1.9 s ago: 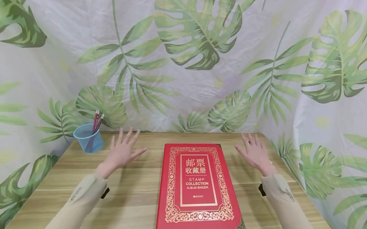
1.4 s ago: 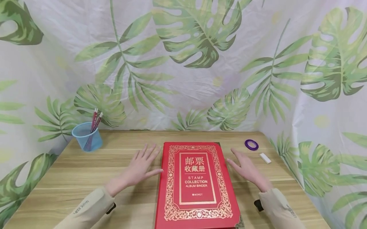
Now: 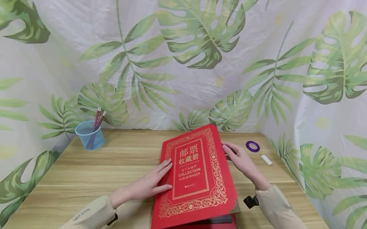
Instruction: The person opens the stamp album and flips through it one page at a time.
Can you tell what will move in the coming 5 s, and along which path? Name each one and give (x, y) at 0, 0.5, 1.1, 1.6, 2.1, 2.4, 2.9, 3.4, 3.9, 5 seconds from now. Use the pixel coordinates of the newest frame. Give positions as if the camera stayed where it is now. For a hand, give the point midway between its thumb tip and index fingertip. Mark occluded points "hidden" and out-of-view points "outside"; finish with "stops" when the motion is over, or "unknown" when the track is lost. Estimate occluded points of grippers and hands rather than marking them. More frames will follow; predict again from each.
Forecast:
red stamp album cover: (191, 174) (182, 170) (171, 170) (166, 170) (143, 171) (130, 173) (111, 176) (109, 183) (113, 186) (118, 186)
left hand: (167, 174) (173, 149) (181, 125) (173, 121) (142, 120) (124, 123) (93, 135) (90, 161) (123, 184) (135, 191)
right hand: (213, 144) (196, 138) (181, 139) (180, 143) (199, 156) (201, 163) (202, 166) (203, 165) stops

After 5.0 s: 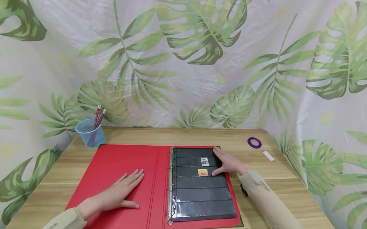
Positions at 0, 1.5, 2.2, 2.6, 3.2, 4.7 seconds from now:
black stamp page: (201, 183) (200, 183) (200, 182) (201, 182) (202, 178) (187, 168)
left hand: (137, 189) (137, 189) (137, 189) (137, 189) (137, 189) (137, 172)
right hand: (205, 160) (203, 162) (208, 156) (212, 157) (214, 145) (182, 122)

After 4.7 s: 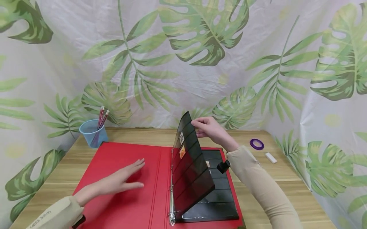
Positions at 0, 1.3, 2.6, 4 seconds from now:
black stamp page: (190, 169) (156, 171) (141, 183) (143, 185)
left hand: (139, 172) (147, 133) (116, 166) (125, 175)
right hand: (185, 123) (178, 132) (205, 155) (206, 160)

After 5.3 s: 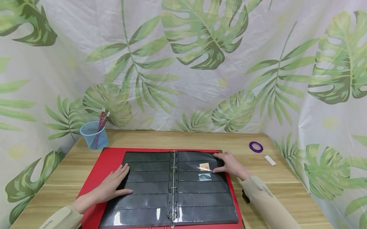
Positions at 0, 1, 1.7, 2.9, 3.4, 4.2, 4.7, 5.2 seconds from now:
black stamp page: (204, 185) (205, 186) (205, 186) (204, 185) (205, 181) (198, 173) (190, 170) (184, 169)
right hand: (206, 162) (207, 162) (207, 162) (211, 156) (214, 149) (200, 130) (188, 124) (176, 123)

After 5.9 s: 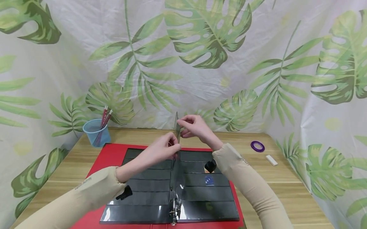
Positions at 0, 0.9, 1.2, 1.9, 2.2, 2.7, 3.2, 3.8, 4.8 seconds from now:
black stamp page: (177, 167) (148, 176) (143, 182) (144, 184) stops
left hand: (171, 146) (118, 161) (109, 173) (112, 183) (118, 176) (125, 177) (126, 178) unknown
right hand: (171, 122) (199, 144) (204, 152) (209, 161) (209, 161) (209, 162) (209, 162) (207, 163) (216, 157)

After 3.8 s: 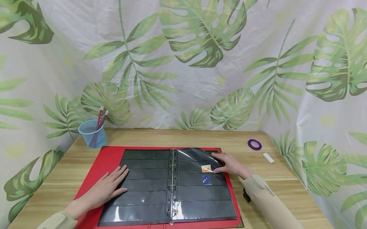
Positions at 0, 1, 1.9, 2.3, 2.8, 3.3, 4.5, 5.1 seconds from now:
black stamp page: (202, 183) (203, 181) (201, 173) (193, 170) (188, 167) (185, 168) (155, 171) (141, 176)
right hand: (205, 162) (213, 156) (204, 130) (192, 124) (184, 122) (179, 121) (188, 132) (202, 151)

